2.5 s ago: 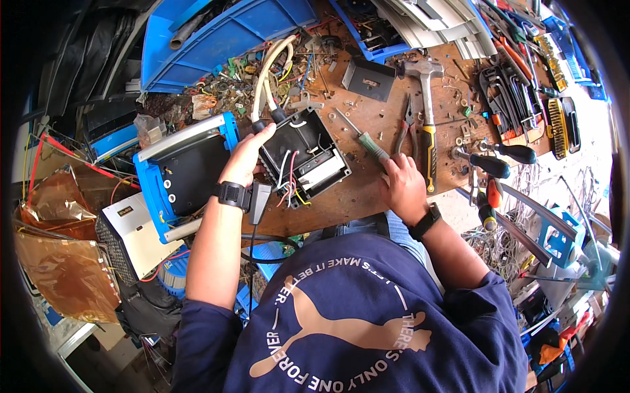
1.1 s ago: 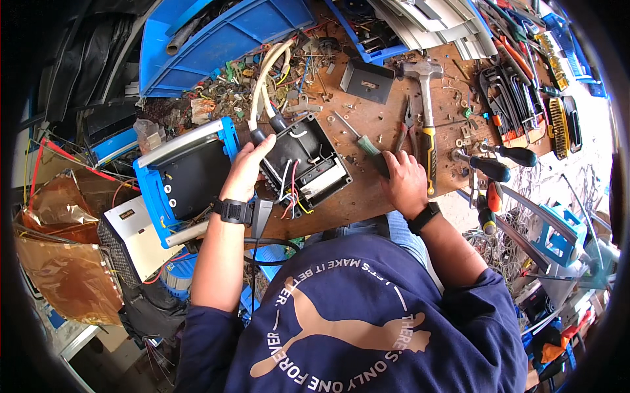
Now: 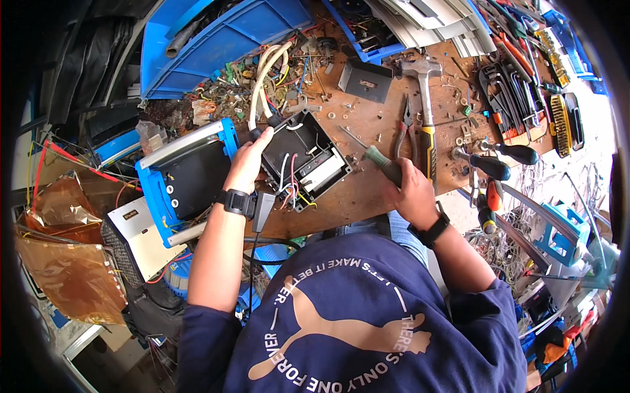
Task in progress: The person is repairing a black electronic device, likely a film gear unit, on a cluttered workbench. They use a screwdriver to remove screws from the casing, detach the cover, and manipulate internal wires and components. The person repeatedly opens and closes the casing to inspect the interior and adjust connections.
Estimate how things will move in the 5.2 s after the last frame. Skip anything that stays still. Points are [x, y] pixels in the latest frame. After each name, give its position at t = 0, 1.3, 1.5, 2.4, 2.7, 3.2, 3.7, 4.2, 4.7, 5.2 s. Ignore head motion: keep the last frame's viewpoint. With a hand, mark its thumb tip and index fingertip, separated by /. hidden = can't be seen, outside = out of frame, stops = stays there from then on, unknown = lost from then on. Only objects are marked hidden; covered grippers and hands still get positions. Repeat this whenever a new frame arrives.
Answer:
black open electronics box with two cream cables: [303, 160] [323, 155] [325, 149] [334, 144] [319, 145] [327, 151] [321, 149] [331, 141] [325, 145] [327, 146]
green-handled screwdriver: [374, 155] [388, 189] [408, 187] [407, 153] [396, 183] [379, 168] [363, 149] [363, 128] [365, 122] [365, 120]
left hand: [272, 128]/[274, 144] [302, 125]/[282, 132] [308, 114]/[291, 123] [326, 103]/[301, 112] [307, 98]/[303, 101] [324, 95]/[324, 101] [337, 189]/[304, 143] [358, 186]/[333, 151] [349, 180]/[345, 176] [349, 179]/[347, 175]
right hand: [390, 184]/[398, 163] [407, 224]/[410, 192] [428, 219]/[433, 189] [421, 186]/[434, 161] [420, 204]/[426, 180] [399, 169]/[406, 158] [367, 127]/[383, 130] [356, 96]/[369, 96] [358, 84]/[363, 89] [355, 87]/[361, 92]

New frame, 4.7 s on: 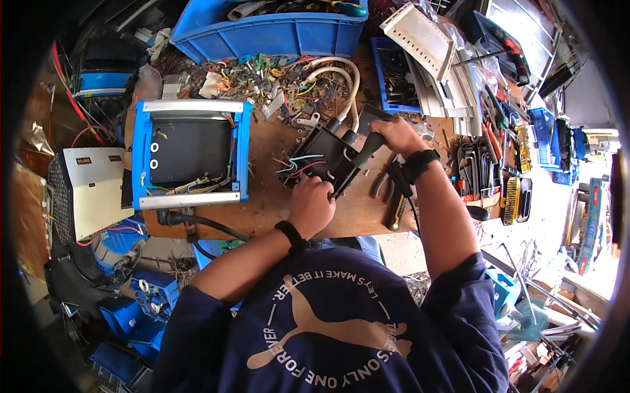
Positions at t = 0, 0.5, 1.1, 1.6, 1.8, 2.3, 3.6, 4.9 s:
green-handled screwdriver: [362, 156] [360, 154] [356, 151] [358, 159] [361, 200] [352, 242] [294, 217] [301, 219]
left hand: [331, 200]/[329, 195] [331, 199]/[330, 195] [328, 200]/[329, 192] [326, 200]/[327, 190] [326, 198]/[323, 199] [356, 237]/[337, 249] [294, 228]/[288, 219] [304, 226]/[297, 227]
right hand: [371, 124]/[370, 129] [364, 125]/[365, 131] [353, 123]/[356, 122] [359, 141]/[378, 141] [374, 208]/[385, 195] [353, 264]/[362, 243] [379, 249]/[386, 231] [370, 246]/[375, 232]

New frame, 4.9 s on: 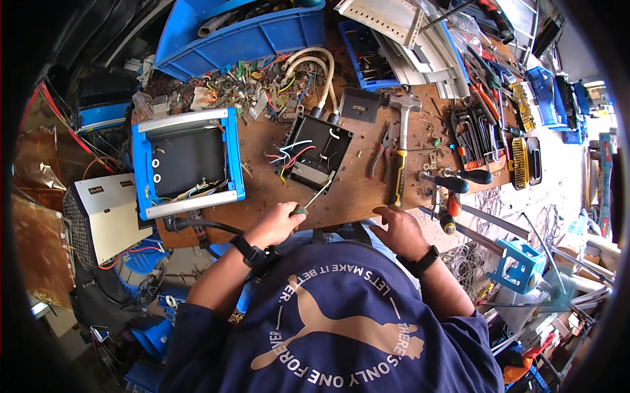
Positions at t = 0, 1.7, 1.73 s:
green-handled screwdriver: [301, 209] [258, 209] [257, 211]
left hand: [304, 216]/[299, 218] [261, 221]/[261, 215] [260, 222]/[259, 215]
right hand: [374, 228]/[377, 213] [374, 160]/[393, 147] [374, 159]/[394, 146]

